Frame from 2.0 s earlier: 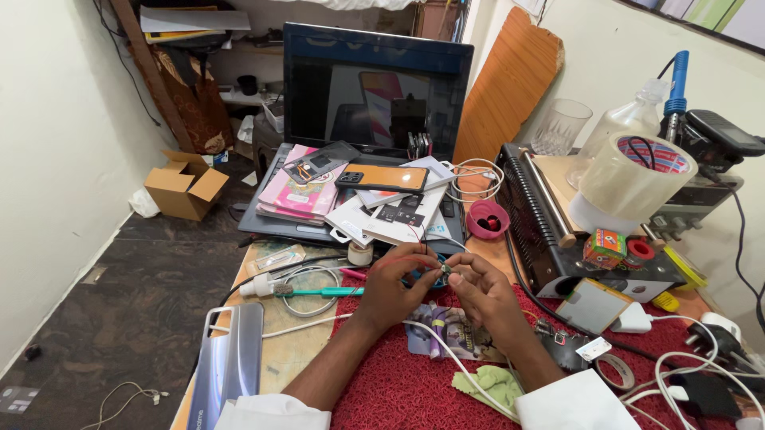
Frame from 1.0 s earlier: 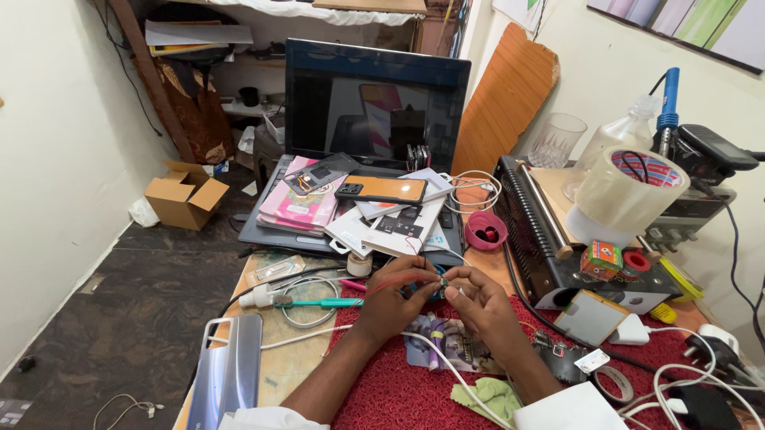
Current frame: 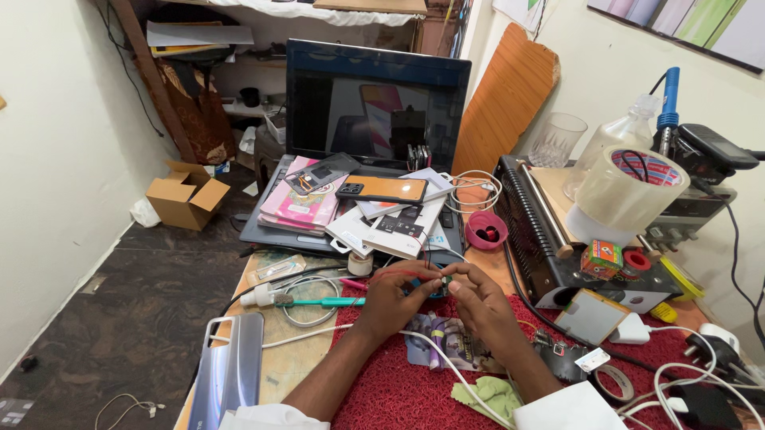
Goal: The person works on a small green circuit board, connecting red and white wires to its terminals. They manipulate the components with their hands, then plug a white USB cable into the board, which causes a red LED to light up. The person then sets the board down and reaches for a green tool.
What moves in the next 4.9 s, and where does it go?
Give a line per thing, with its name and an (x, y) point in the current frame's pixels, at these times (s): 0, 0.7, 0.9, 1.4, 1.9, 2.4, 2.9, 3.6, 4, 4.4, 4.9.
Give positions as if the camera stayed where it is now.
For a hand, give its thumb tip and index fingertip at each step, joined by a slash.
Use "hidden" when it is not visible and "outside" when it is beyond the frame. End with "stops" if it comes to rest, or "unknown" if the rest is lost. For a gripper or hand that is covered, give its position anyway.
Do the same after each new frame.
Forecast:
right hand: (453, 286)/(442, 275) (449, 288)/(444, 282) (450, 288)/(443, 281) (455, 279)/(441, 269) (455, 282)/(453, 283) (460, 279)/(453, 282) (466, 273)/(458, 280) (461, 277)/(453, 282) stops

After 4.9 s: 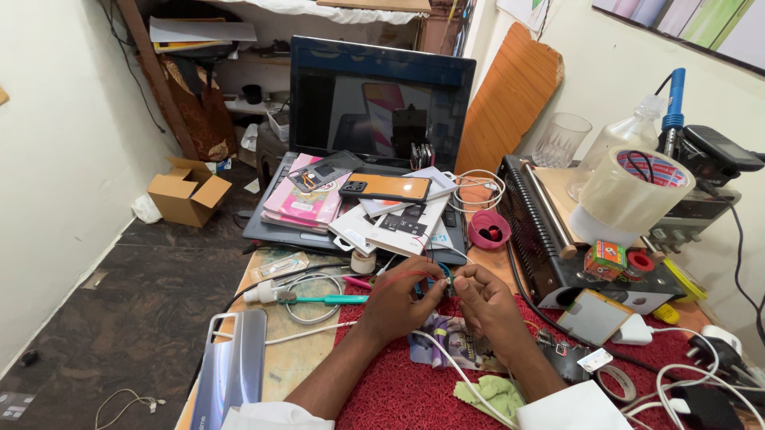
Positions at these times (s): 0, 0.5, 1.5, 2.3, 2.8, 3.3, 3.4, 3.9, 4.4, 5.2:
left hand: (444, 285)/(440, 277) (445, 288)/(442, 276) (445, 292)/(442, 282) (442, 292)/(439, 284) (439, 285)/(438, 275) (437, 285)/(435, 278) (436, 285)/(434, 278) (439, 284)/(438, 274) (423, 268)/(427, 266) (437, 281)/(438, 274)
right hand: (461, 279)/(451, 282) (461, 277)/(451, 281) (459, 284)/(449, 285) (453, 288)/(447, 287) (460, 279)/(449, 274) (456, 283)/(445, 278) (455, 284)/(443, 279) (464, 276)/(449, 279) (473, 271)/(460, 266) (471, 270)/(455, 265)

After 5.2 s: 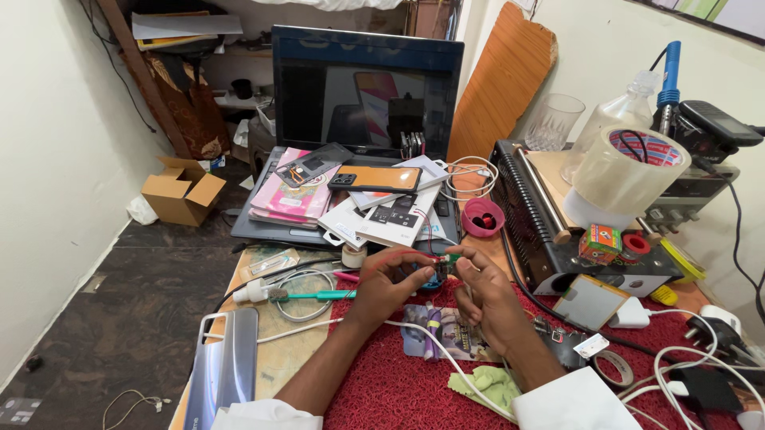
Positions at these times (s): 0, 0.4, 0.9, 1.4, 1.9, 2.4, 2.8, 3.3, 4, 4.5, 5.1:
small green circuit board with wires: (448, 260) (441, 264) (440, 266) (432, 274) (435, 272) (434, 271) (434, 274) (433, 275) (432, 275) (433, 280) (438, 280)
left hand: (430, 273)/(430, 265) (428, 271)/(424, 265) (428, 270)/(425, 264) (421, 268)/(422, 267) (404, 250)/(411, 254) (408, 257)/(417, 255) (425, 272)/(424, 268) (425, 272)/(426, 268) (419, 263)/(422, 266) (414, 259)/(417, 260) (402, 247)/(406, 251)
right hand: (463, 261)/(447, 256) (453, 267)/(440, 257) (451, 270)/(438, 259) (437, 280)/(428, 265) (444, 273)/(431, 266) (445, 274)/(433, 265) (438, 278)/(432, 266) (433, 289)/(431, 263) (436, 283)/(432, 266) (439, 282)/(430, 272) (450, 279)/(438, 271)

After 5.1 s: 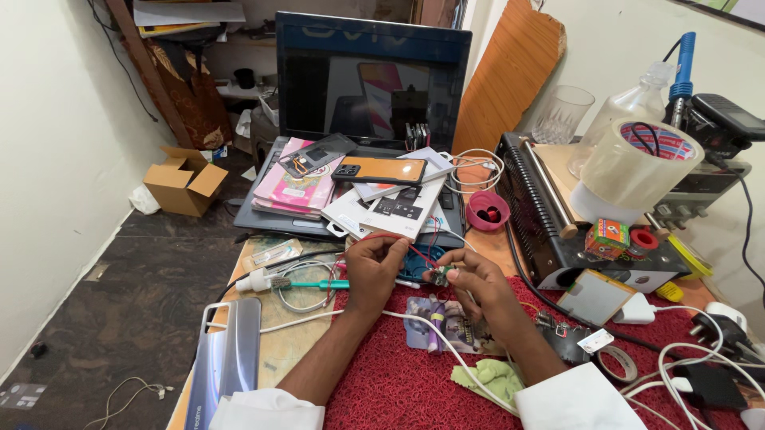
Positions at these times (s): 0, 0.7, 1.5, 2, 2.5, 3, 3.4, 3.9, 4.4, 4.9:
small green circuit board with wires: (441, 274) (450, 275) (465, 266) (476, 265) (491, 259) (499, 255) (499, 253) (496, 243) (454, 260) (434, 248)
left hand: (405, 240)/(409, 245) (401, 241)/(407, 245) (398, 239)/(404, 241) (393, 238)/(400, 240) (389, 235)/(397, 235) (378, 232)/(386, 231) (362, 228)/(373, 227) (381, 227)/(383, 214) (451, 281)/(445, 243) (431, 256)/(428, 244)
right hand: (453, 273)/(441, 265) (459, 273)/(447, 266) (474, 266)/(464, 258) (490, 260)/(478, 255) (508, 247)/(493, 248) (517, 243)/(502, 241) (518, 242)/(500, 239) (518, 234)/(493, 232) (477, 253)/(458, 254) (457, 269)/(458, 256)

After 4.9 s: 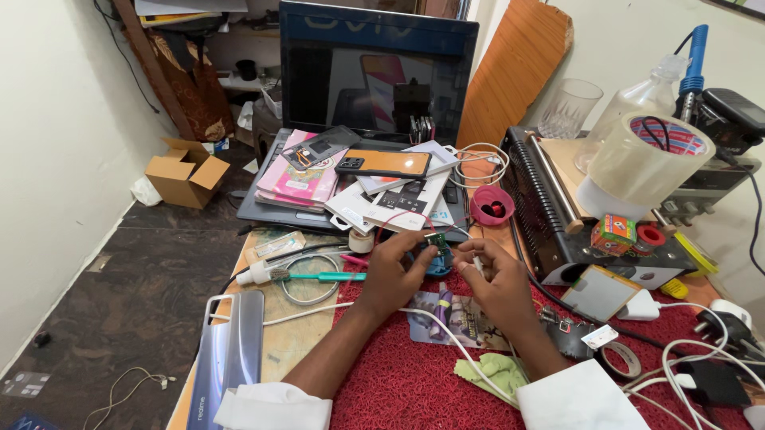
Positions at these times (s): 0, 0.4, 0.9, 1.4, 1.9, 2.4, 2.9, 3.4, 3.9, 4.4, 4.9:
small green circuit board with wires: (438, 241) (436, 247) (440, 253) (438, 258) (439, 260) (438, 260) (437, 259) (444, 256) stops
left hand: (434, 250)/(431, 237) (431, 249)/(432, 237) (435, 255)/(437, 240) (433, 259)/(431, 249) (435, 262)/(438, 256) (438, 260)/(438, 259) (438, 260)/(439, 264) (441, 272)/(443, 253) (435, 264)/(439, 252) stops
right hand: (461, 263)/(462, 250) (460, 267)/(462, 263) (461, 266)/(461, 257) (456, 271)/(458, 263) (460, 267)/(461, 256) (458, 271)/(459, 258) (454, 269)/(459, 265) (457, 265)/(459, 265) (456, 264)/(453, 268) (444, 278)/(454, 264) (449, 276)/(453, 264)

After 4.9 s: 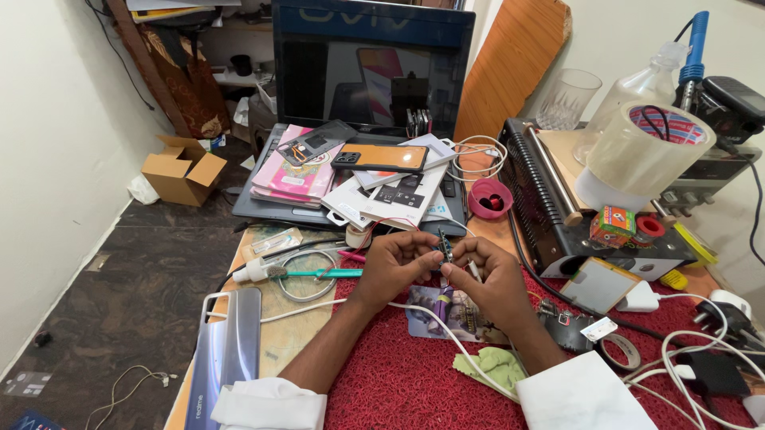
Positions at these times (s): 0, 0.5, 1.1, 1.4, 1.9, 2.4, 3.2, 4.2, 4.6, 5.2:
small green circuit board with wires: (446, 247) (454, 250) (470, 254) (463, 256) (455, 256) (460, 258) (463, 263) (471, 268) stops
left hand: (434, 257)/(437, 245) (444, 261)/(444, 228) (454, 271)/(465, 243) (448, 276)/(459, 245) (441, 271)/(453, 241) (446, 277)/(455, 247) (450, 282)/(457, 255) (451, 278)/(461, 261) stops
right hand: (446, 269)/(451, 257) (452, 272)/(459, 253) (457, 282)/(470, 229) (452, 281)/(464, 233) (461, 282)/(461, 228) (461, 279)/(461, 229) (466, 285)/(462, 237) (467, 284)/(468, 258) stops

